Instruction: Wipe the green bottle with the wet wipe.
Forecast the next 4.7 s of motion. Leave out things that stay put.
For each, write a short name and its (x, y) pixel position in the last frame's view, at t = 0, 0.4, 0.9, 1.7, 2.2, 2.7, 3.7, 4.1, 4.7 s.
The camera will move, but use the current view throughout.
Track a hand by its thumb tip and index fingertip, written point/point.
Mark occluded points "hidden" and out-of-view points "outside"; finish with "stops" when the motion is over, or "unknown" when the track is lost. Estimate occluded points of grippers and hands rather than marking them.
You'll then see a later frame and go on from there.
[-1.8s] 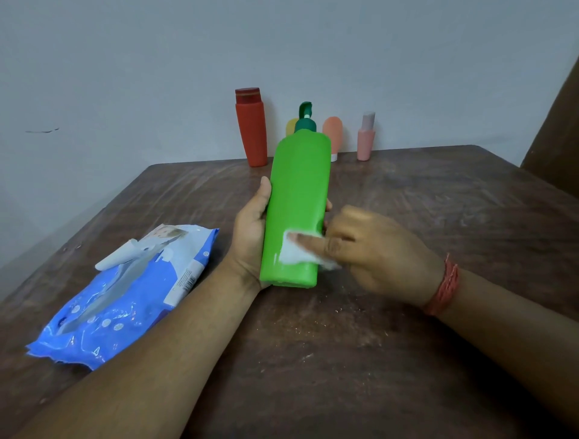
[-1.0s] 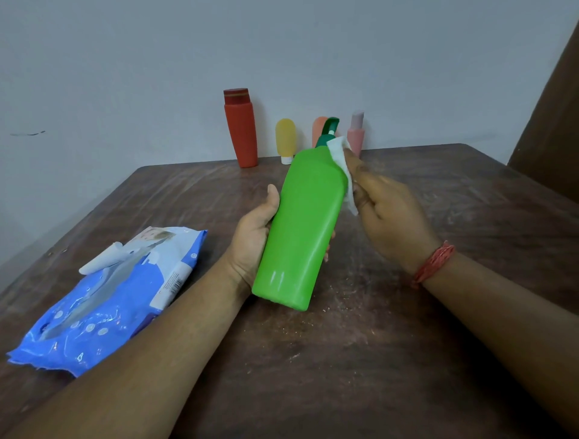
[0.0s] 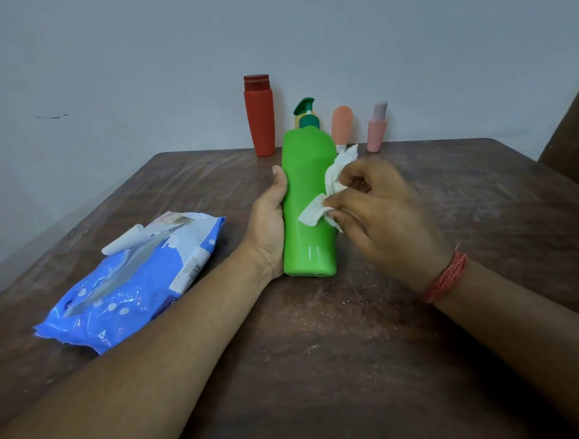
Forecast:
green pump bottle: (309, 196) (306, 195) (303, 194) (312, 198) (307, 191) (306, 190) (302, 191) (308, 193) (348, 213)
white wet wipe: (330, 186) (322, 205) (301, 256) (339, 209) (301, 247) (307, 221) (295, 235) (297, 204) (356, 142)
left hand: (280, 170)/(329, 179) (276, 168)/(325, 179) (272, 167)/(320, 183) (277, 172)/(326, 183) (274, 165)/(326, 187) (293, 163)/(326, 190) (287, 164)/(321, 192) (287, 173)/(331, 198) (320, 165)/(374, 201)
right hand: (334, 208)/(333, 201) (337, 218)/(328, 194) (320, 252)/(307, 245) (346, 209)/(338, 204) (316, 247)/(293, 247) (325, 233)/(305, 233) (317, 245)/(290, 222) (320, 231)/(297, 205) (373, 167)/(355, 140)

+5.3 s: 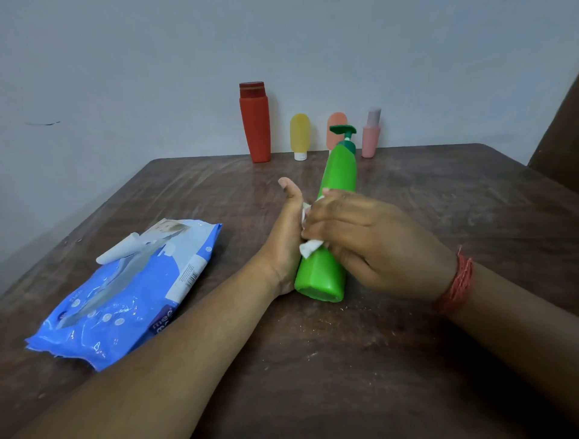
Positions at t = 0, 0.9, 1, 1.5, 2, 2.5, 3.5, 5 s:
green pump bottle: (332, 216) (269, 209) (269, 205) (267, 198) (260, 199) (271, 201) (267, 205) (323, 184)
white wet wipe: (310, 232) (300, 242) (290, 246) (279, 225) (287, 234) (284, 232) (307, 250) (354, 208)
left hand: (290, 174)/(353, 210) (238, 180)/(296, 193) (241, 177)/(299, 193) (248, 166)/(296, 181) (232, 170)/(287, 176) (246, 174)/(287, 185) (236, 174)/(291, 189) (315, 187)/(323, 188)
right hand: (332, 233)/(306, 230) (309, 249)/(300, 247) (302, 258)/(287, 250) (304, 245)/(279, 231) (305, 246)/(285, 235) (300, 247)/(282, 237) (317, 247)/(316, 252) (351, 197)/(354, 191)

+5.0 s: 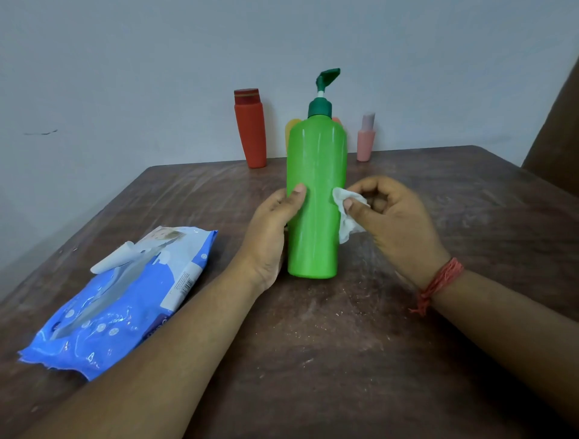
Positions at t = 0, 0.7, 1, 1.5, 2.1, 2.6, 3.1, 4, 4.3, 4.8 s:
green pump bottle: (316, 190) (348, 192) (333, 192) (330, 190) (339, 190) (338, 190) (334, 192) (347, 184) (347, 186) (354, 184)
white wet wipe: (347, 213) (402, 138) (366, 150) (362, 166) (379, 165) (376, 143) (359, 134) (366, 119) (361, 121) (332, 176)
left hand: (308, 193)/(316, 194) (356, 228)/(341, 191) (350, 219)/(331, 185) (349, 218)/(333, 185) (353, 222)/(334, 183) (354, 221)/(335, 182) (351, 220)/(336, 186) (357, 228)/(341, 180) (353, 229)/(338, 178) (350, 232)/(341, 194)
right hand: (344, 202)/(346, 196) (397, 156)/(401, 133) (367, 182)/(359, 157) (358, 190)/(352, 166) (383, 173)/(380, 158) (381, 175)/(376, 151) (361, 182)/(363, 146) (406, 158)/(378, 126) (401, 158)/(371, 126) (362, 189)/(332, 179)

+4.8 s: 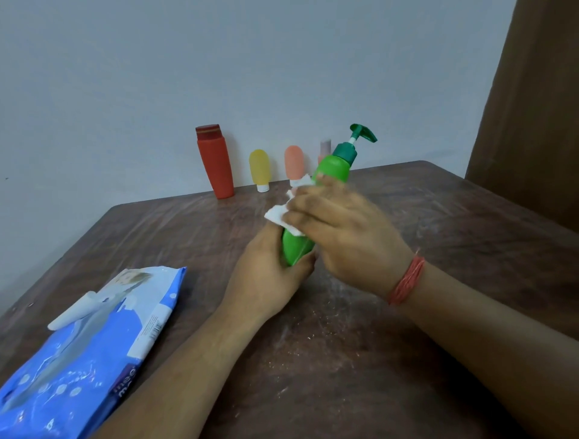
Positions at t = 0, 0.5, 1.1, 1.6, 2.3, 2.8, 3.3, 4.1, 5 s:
green pump bottle: (313, 210) (324, 217) (280, 208) (297, 219) (297, 223) (309, 226) (306, 226) (287, 222) (303, 231)
white wet wipe: (290, 205) (316, 191) (284, 214) (324, 190) (314, 197) (343, 190) (344, 195) (303, 207) (348, 178)
left hand: (315, 255)/(302, 220) (319, 258)/(307, 216) (295, 239)/(280, 213) (313, 247)/(298, 223) (307, 250)/(296, 221) (316, 258)/(305, 226) (312, 256)/(303, 225) (297, 248)/(292, 222) (301, 257)/(306, 232)
right hand: (319, 215)/(291, 208) (356, 187)/(331, 185) (315, 238)/(284, 211) (338, 191)/(327, 160) (333, 206)/(319, 195) (345, 174)/(356, 179) (345, 182)/(349, 181) (330, 223)/(306, 191) (338, 193)/(345, 178)

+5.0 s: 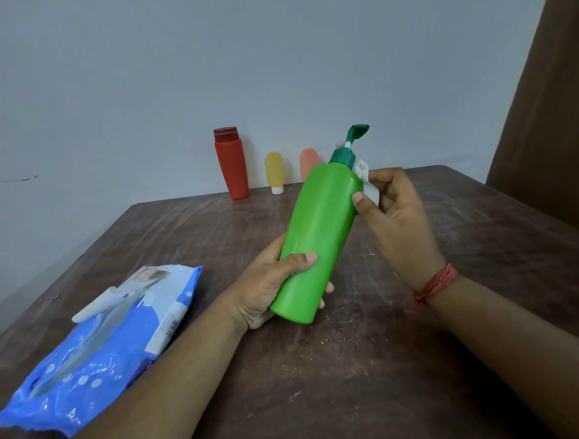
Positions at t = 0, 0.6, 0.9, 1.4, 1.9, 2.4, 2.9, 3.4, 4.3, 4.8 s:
green pump bottle: (318, 234) (302, 226) (295, 223) (301, 227) (286, 218) (274, 216) (283, 219) (305, 223) (304, 221) (287, 218)
white wet wipe: (365, 182) (326, 213) (317, 217) (318, 222) (280, 259) (283, 235) (276, 272) (309, 210) (283, 237) (279, 277)
left hand: (316, 261)/(321, 236) (306, 244)/(309, 230) (300, 241)/(307, 228) (300, 243)/(308, 231) (275, 230)/(304, 232) (260, 224)/(290, 223) (274, 228)/(301, 234) (274, 221)/(313, 228) (255, 212)/(314, 224) (284, 223)/(294, 218)
right hand: (355, 197)/(363, 182) (328, 235)/(323, 217) (323, 239)/(309, 222) (326, 230)/(316, 218) (303, 268)/(284, 262) (307, 250)/(286, 239) (309, 276)/(282, 273) (328, 237)/(304, 213) (313, 260)/(285, 254) (301, 282)/(288, 290)

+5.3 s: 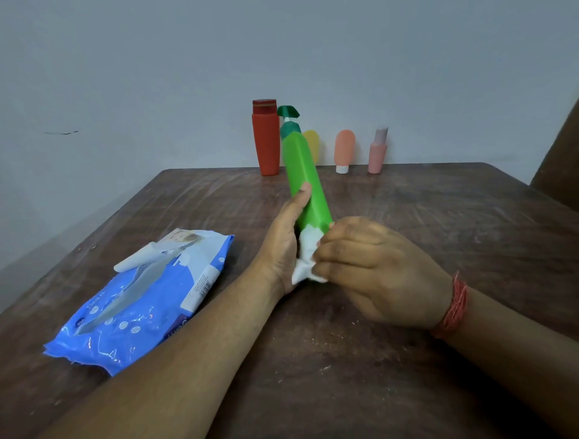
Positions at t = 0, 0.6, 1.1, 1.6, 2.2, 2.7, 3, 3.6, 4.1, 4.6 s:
green pump bottle: (308, 195) (305, 201) (303, 203) (329, 218) (316, 209) (342, 223) (340, 220) (294, 206) (289, 197) (286, 195)
white wet wipe: (308, 255) (311, 251) (323, 260) (356, 195) (290, 275) (336, 186) (333, 188) (319, 251) (329, 229) (362, 272)
left hand: (309, 185)/(337, 215) (295, 183)/(328, 211) (274, 189)/(327, 200) (305, 194)/(352, 213) (288, 190)/(347, 216) (302, 186)/(363, 199) (303, 185)/(362, 202) (255, 191)/(323, 201) (252, 188)/(317, 190) (247, 184)/(313, 189)
right hand: (331, 259)/(316, 262) (346, 259)/(318, 253) (327, 274)/(321, 254) (366, 208)/(354, 176) (324, 278)/(300, 277) (338, 225)/(333, 188) (345, 230)/(335, 197) (339, 257)/(333, 263) (340, 235)/(328, 229) (347, 237)/(349, 236)

